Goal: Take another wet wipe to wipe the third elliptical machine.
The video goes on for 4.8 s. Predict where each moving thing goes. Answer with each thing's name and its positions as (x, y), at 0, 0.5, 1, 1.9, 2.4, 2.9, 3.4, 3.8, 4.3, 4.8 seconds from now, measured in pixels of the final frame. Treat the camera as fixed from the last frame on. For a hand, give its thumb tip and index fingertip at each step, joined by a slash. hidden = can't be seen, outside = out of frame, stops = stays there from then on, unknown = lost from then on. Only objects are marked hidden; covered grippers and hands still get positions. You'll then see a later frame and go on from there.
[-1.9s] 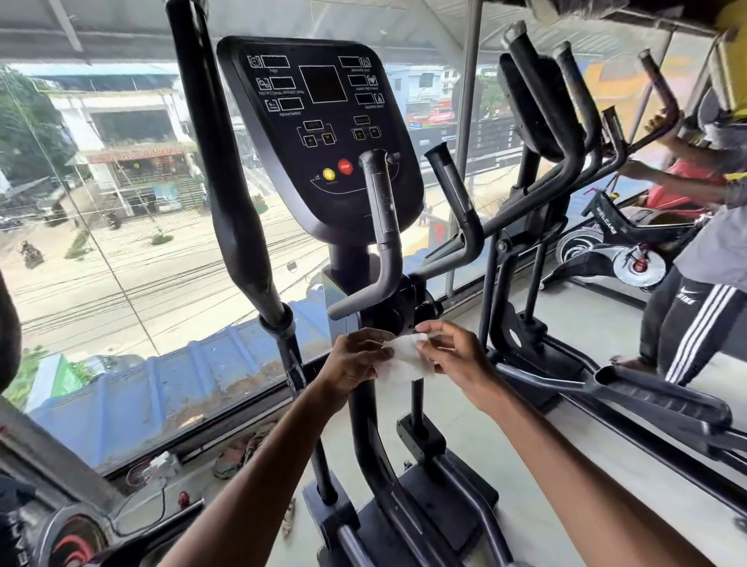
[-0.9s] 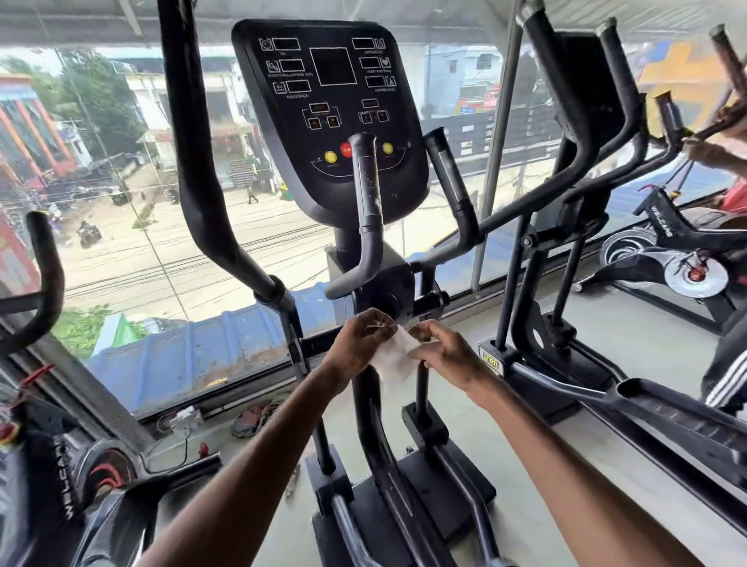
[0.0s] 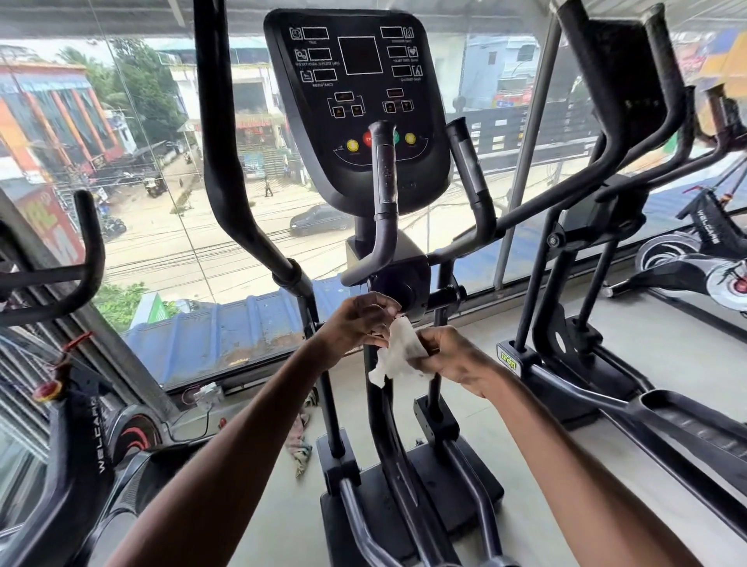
white wet wipe: (398, 351) (411, 354) (390, 361) (383, 343) (386, 333) (391, 329) (390, 315) (399, 286) (411, 242) (390, 167)
left hand: (394, 314)/(398, 313) (414, 368)/(407, 349) (381, 333)/(384, 328) (377, 340)/(376, 321) (375, 319)/(367, 322) (382, 313)/(382, 319) (382, 310)/(389, 308) (385, 285)/(386, 280) (374, 259)/(381, 244) (373, 219)/(385, 218)
right hand: (408, 369)/(404, 354) (406, 349)/(404, 342) (394, 358)/(393, 348) (397, 342)/(397, 322) (403, 321)/(404, 321) (396, 315)/(396, 309) (401, 312)/(404, 300) (411, 280)/(426, 289) (411, 238)/(418, 233) (390, 174)/(396, 166)

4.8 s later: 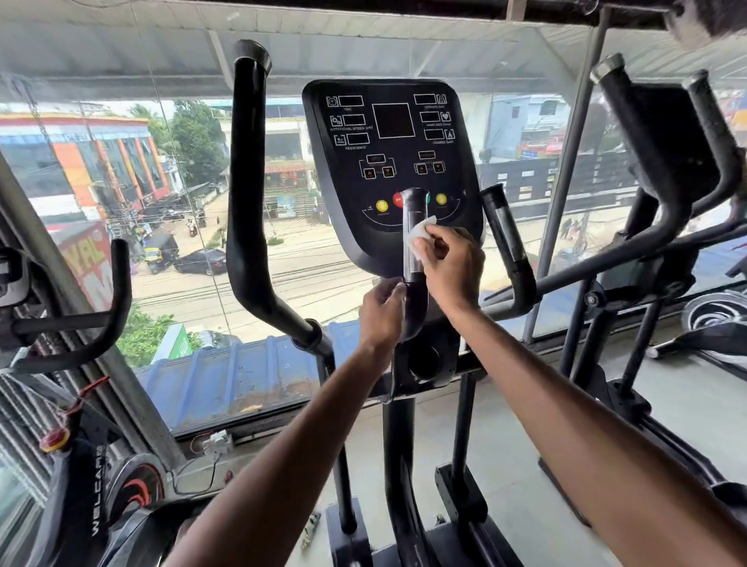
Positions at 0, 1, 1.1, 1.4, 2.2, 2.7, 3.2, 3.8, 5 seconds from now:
white wet wipe: (421, 234) (405, 200) (403, 198) (403, 193) (404, 223) (407, 205) (410, 187) (429, 221) (420, 282)
left hand: (402, 288)/(414, 287) (407, 276)/(422, 286) (406, 276)/(421, 284) (405, 276)/(418, 281) (408, 286)/(422, 279) (405, 281)/(418, 275) (404, 280)/(421, 286) (403, 279)/(414, 291) (386, 267)/(413, 282)
right hand: (421, 241)/(427, 232) (409, 201)/(408, 204) (410, 203)/(406, 211) (413, 206)/(410, 214) (409, 234)/(410, 234) (399, 196)/(406, 202) (417, 183)/(413, 178) (432, 215)/(433, 251) (423, 281)/(430, 274)

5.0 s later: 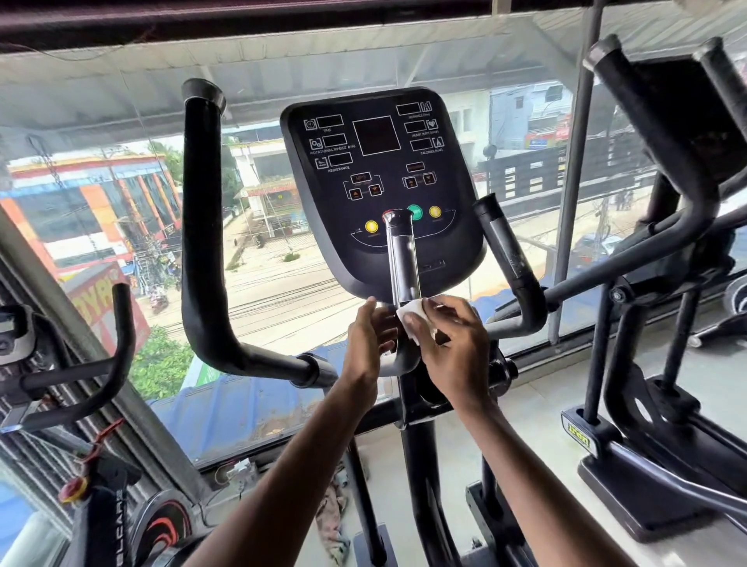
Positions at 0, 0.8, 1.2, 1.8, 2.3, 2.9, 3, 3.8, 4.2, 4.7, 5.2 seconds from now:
white wet wipe: (412, 313) (414, 333) (405, 327) (420, 372) (401, 378) (401, 370) (402, 376) (397, 375) (394, 374) (385, 375) (380, 379)
left hand: (374, 301)/(405, 314) (384, 300)/(413, 317) (385, 298)/(412, 318) (404, 319)/(415, 324) (416, 344)/(408, 326) (415, 346)/(415, 355) (411, 345)/(413, 352) (392, 363)/(405, 359) (394, 375)/(401, 353) (380, 372)/(402, 363) (377, 375)/(401, 357)
right hand: (415, 313)/(423, 303) (414, 335)/(415, 326) (406, 333)/(408, 321) (421, 373)/(425, 376) (403, 375)/(403, 376) (405, 375)/(404, 376) (407, 377)/(404, 377) (396, 384)/(400, 380) (393, 384)/(397, 379) (385, 384)/(390, 379) (380, 385)/(384, 380)

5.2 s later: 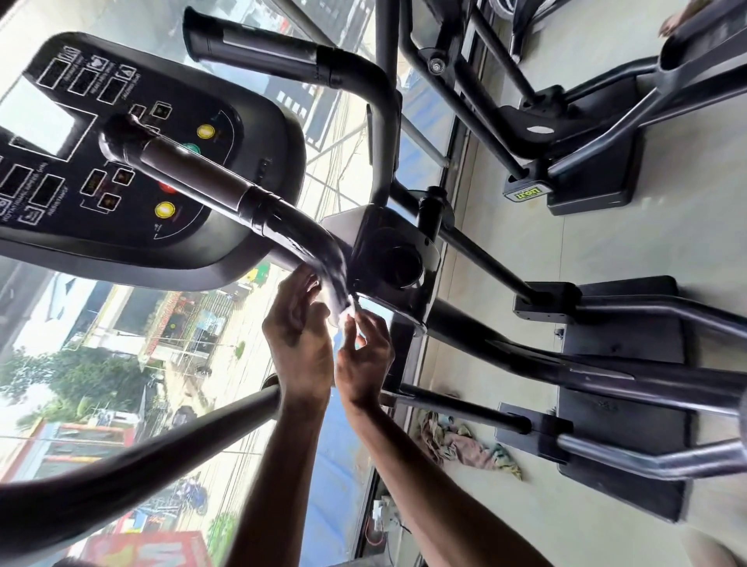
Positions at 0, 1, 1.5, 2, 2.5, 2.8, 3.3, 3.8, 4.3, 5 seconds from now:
white wet wipe: (348, 314) (349, 307) (329, 240) (262, 212) (184, 176) (184, 171) (313, 248) (349, 303) (345, 296) (342, 301)
left hand: (324, 308)/(320, 264) (324, 301)/(328, 270) (303, 268)/(311, 255) (259, 262)/(298, 247) (269, 260)/(283, 231) (263, 255)/(281, 224) (276, 250)/(275, 231) (295, 274)/(318, 258) (304, 257)/(336, 239) (303, 251)/(333, 253)
right hand: (354, 318)/(352, 311) (351, 309)/(351, 306) (339, 246)/(331, 229) (272, 228)/(250, 218) (217, 170)/(199, 163) (208, 162)/(193, 157) (341, 252)/(327, 228) (360, 307)/(349, 305) (358, 304)/(347, 297) (349, 298)/(333, 291)

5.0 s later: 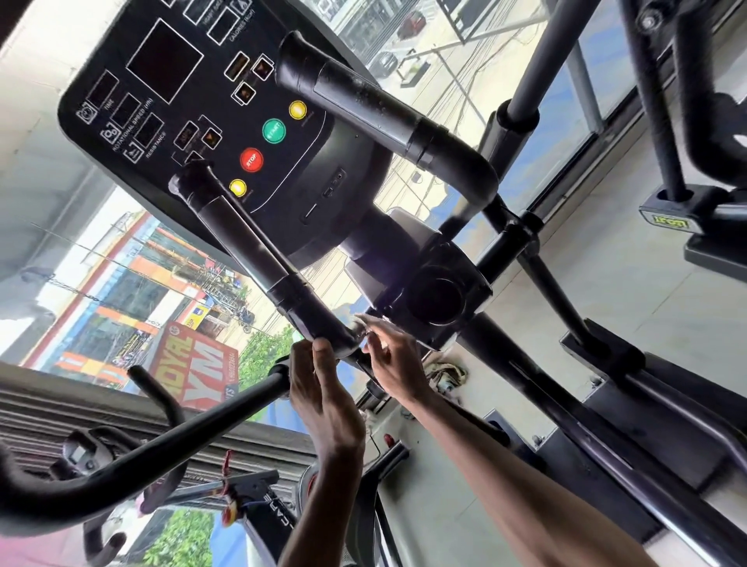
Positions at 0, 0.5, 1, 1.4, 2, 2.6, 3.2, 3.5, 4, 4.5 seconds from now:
white wet wipe: (363, 329) (357, 327) (363, 328) (356, 329) (351, 325) (321, 288) (296, 262) (258, 212) (173, 182) (158, 194)
left hand: (314, 342)/(341, 351) (314, 340)/(340, 347) (314, 342)/(340, 353) (317, 342)/(348, 342) (317, 341)/(343, 357) (313, 339)/(339, 355) (272, 328)/(313, 330) (263, 326)/(299, 312) (267, 306)/(297, 298) (272, 316)/(302, 308)
right hand: (370, 329)/(361, 314) (377, 338)/(356, 315) (374, 347)/(362, 318) (367, 342)/(362, 317) (369, 333)/(353, 316) (329, 284)/(317, 293) (296, 255)/(282, 262) (261, 213)/(259, 197) (216, 214)/(212, 224) (209, 207)/(228, 232)

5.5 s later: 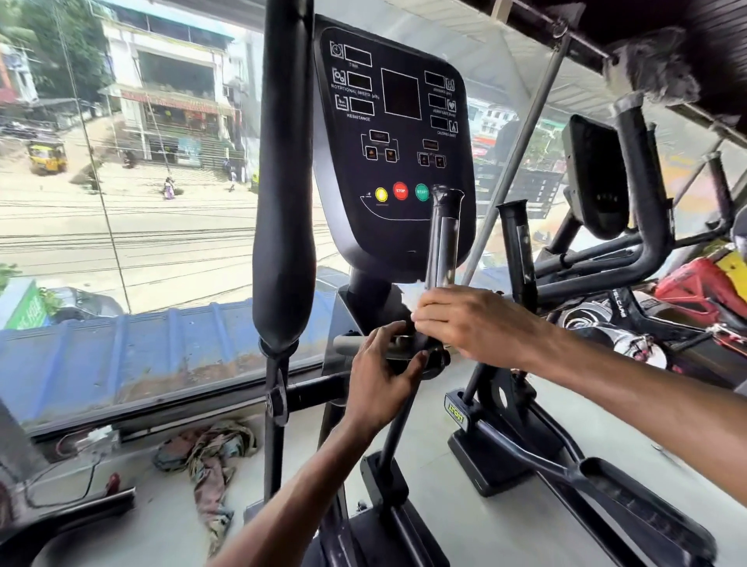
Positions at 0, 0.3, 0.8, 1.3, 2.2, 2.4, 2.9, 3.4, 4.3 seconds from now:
white wet wipe: (413, 299) (405, 335) (397, 360) (415, 335) (417, 336) (409, 339) (381, 353) (396, 337) (350, 333)
left hand: (424, 353)/(410, 325) (415, 367)/(396, 323) (388, 351)/(390, 353) (409, 367)/(414, 341) (413, 364)/(412, 343) (409, 372)/(412, 349) (381, 378)/(383, 348) (391, 362)/(390, 337) (336, 349)/(345, 329)
right hand: (442, 319)/(424, 328) (427, 352)/(411, 351) (446, 355)/(442, 347) (453, 343)/(448, 334) (436, 353)/(436, 337) (439, 352)/(437, 337) (443, 357)/(430, 337) (426, 360)/(427, 342) (397, 353)/(409, 359)

